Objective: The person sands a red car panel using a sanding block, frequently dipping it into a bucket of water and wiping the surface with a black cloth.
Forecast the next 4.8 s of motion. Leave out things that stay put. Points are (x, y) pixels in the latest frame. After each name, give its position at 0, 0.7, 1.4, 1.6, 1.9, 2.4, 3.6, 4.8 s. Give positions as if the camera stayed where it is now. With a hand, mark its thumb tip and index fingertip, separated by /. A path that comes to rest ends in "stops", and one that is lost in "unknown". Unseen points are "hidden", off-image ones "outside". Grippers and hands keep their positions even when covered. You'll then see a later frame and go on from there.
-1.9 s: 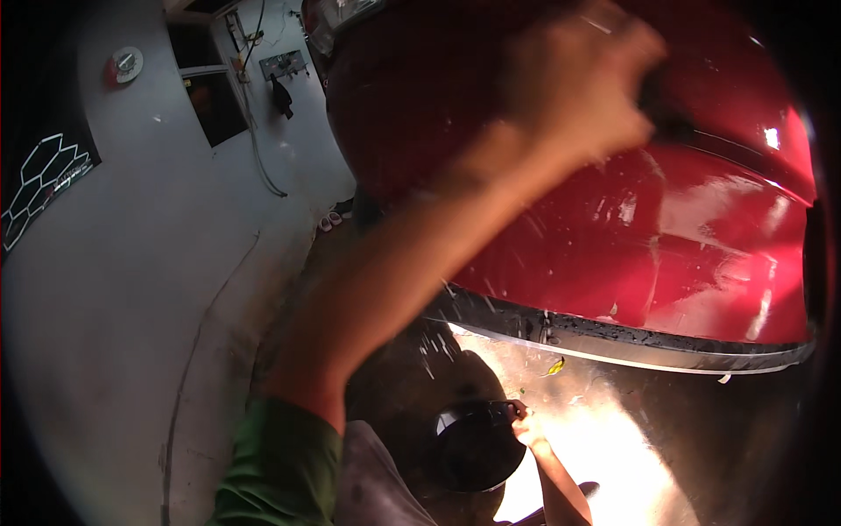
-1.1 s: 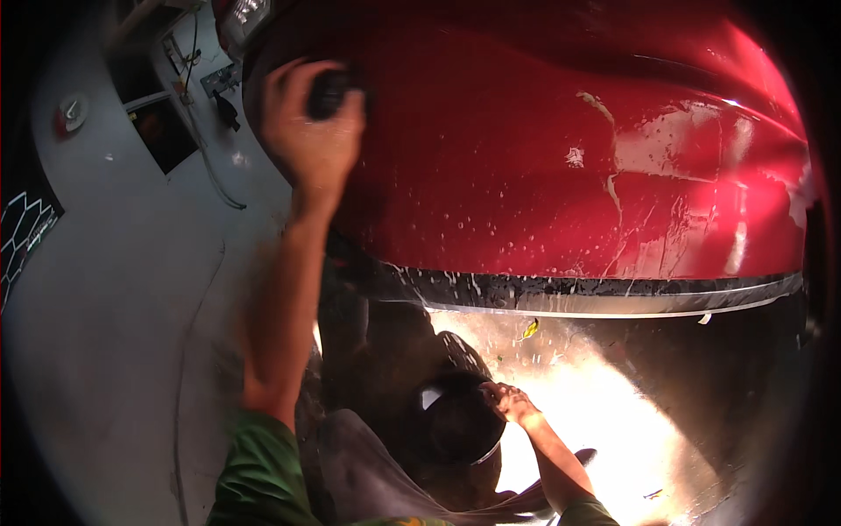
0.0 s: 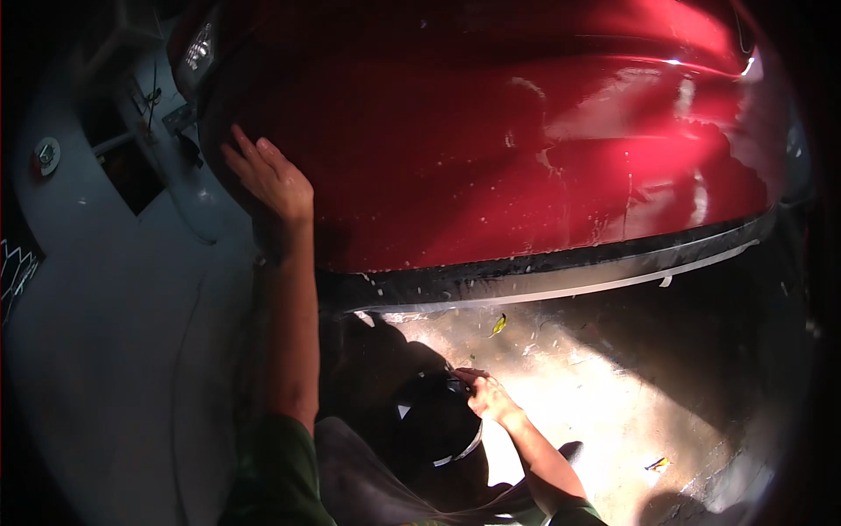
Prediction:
sanding block wrapped in dark sandpaper: (463, 381) (587, 337) (418, 125) (360, 93) (415, 109) (373, 96) (310, 111) (385, 76)
left hand: (267, 139)/(236, 131) (224, 122)/(207, 105) (241, 124)/(230, 99) (244, 122)/(231, 96) (242, 122)/(229, 97) (244, 121)/(232, 98) (227, 129)/(214, 112) (246, 129)/(230, 104)
right hand: (465, 392)/(451, 373) (611, 333)/(609, 320) (386, 173)/(358, 119) (358, 149)/(323, 95) (399, 150)/(364, 97) (367, 147)/(327, 100) (318, 164)/(292, 119) (387, 136)/(353, 80)

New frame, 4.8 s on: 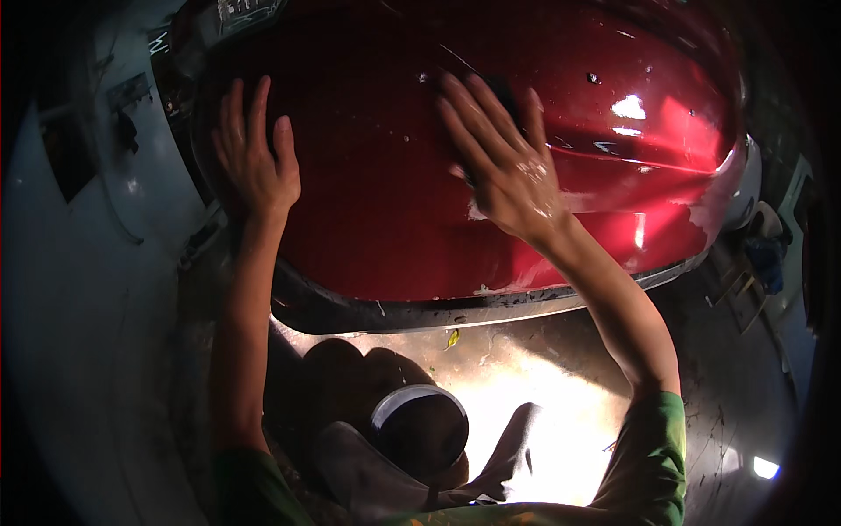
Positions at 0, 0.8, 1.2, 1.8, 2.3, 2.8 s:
sanding block wrapped in dark sandpaper: (489, 118) (561, 299) (435, 405) (438, 419) (435, 419) (457, 398)
left hand: (286, 117)/(268, 79) (285, 118)/(266, 80) (450, 334)/(448, 300) (426, 421)/(424, 421) (421, 423)/(421, 420) (411, 458)/(402, 449)
right hand: (466, 173)/(459, 110) (557, 319)/(561, 287) (436, 409)/(431, 397) (443, 411)/(445, 408) (450, 408)/(448, 398) (476, 404)/(469, 396)

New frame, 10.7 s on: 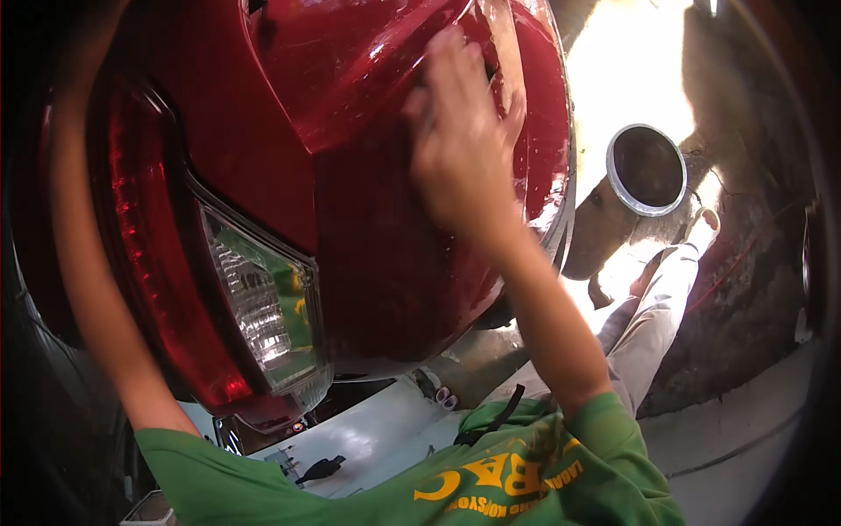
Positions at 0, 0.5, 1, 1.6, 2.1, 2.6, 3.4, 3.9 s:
sanding block wrapped in dark sandpaper: (463, 76) (428, 157) (483, 48) (434, 163) (477, 56) (449, 109) (450, 131) (449, 107)
right hand: (403, 141)/(418, 72) (395, 167)/(419, 89) (431, 87)/(459, 39) (396, 178)/(416, 109) (438, 89)/(457, 32) (401, 140)/(428, 75) (414, 181)/(423, 102) (417, 135)/(440, 69)

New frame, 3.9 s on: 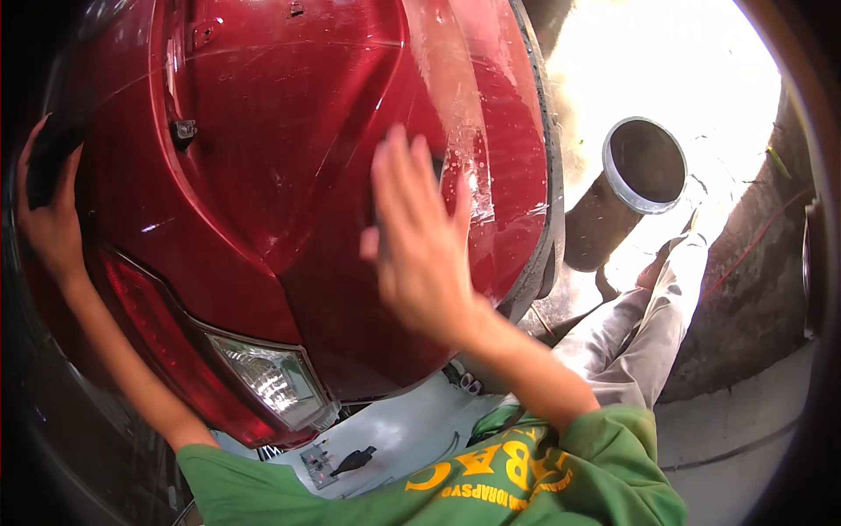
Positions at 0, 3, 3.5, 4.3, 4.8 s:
sanding block wrapped in dark sandpaper: (407, 178) (584, 142) (497, 102) (491, 90) (463, 191)
black cloth: (49, 160) hidden hidden (56, 133) (49, 152)
right hand: (379, 212)/(392, 136) (572, 144)/(578, 112) (462, 135)/(482, 88) (454, 131)/(472, 76) (438, 214)/(457, 150)

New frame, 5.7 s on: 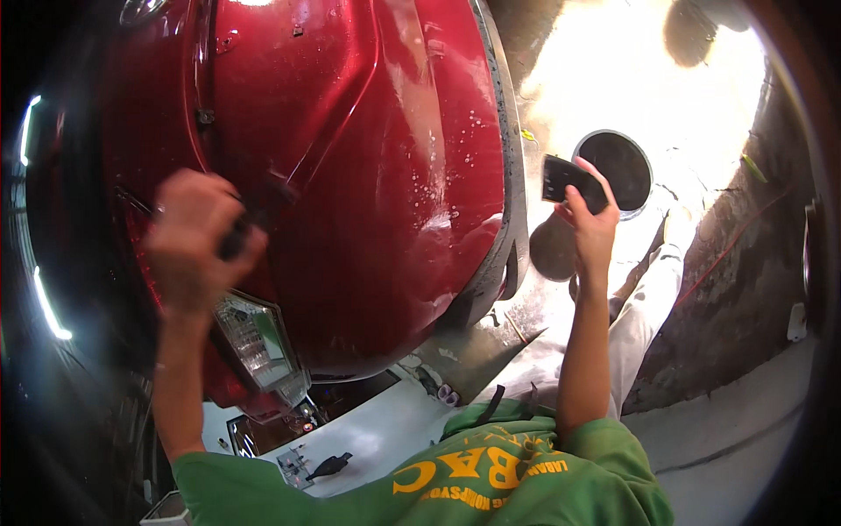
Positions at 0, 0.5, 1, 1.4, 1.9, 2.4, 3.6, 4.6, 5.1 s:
sanding block wrapped in dark sandpaper: (573, 184) (660, 189) (635, 198) (567, 254) (553, 206) (399, 146) (408, 53) (443, 50) (407, 79)
black cloth: (243, 224) (385, 33) (462, 237) (520, 282) (464, 292) (47, 232) (48, 225) (58, 216) (50, 233)
left hand: (244, 223)/(221, 211) (407, 59)/(412, 56) (490, 249)/(490, 232) (536, 261)/(537, 242) (466, 267)/(469, 225) (50, 216)/(39, 206) (50, 202)/(43, 205) (61, 195)/(52, 197) (50, 214)/(44, 216)
right hand: (569, 187)/(575, 161) (664, 190)/(670, 178) (623, 207)/(634, 191) (574, 274)/(576, 228) (561, 223)/(564, 191) (383, 182)/(401, 130) (391, 93)/(405, 57) (437, 81)/(453, 50) (405, 130)/(418, 81)

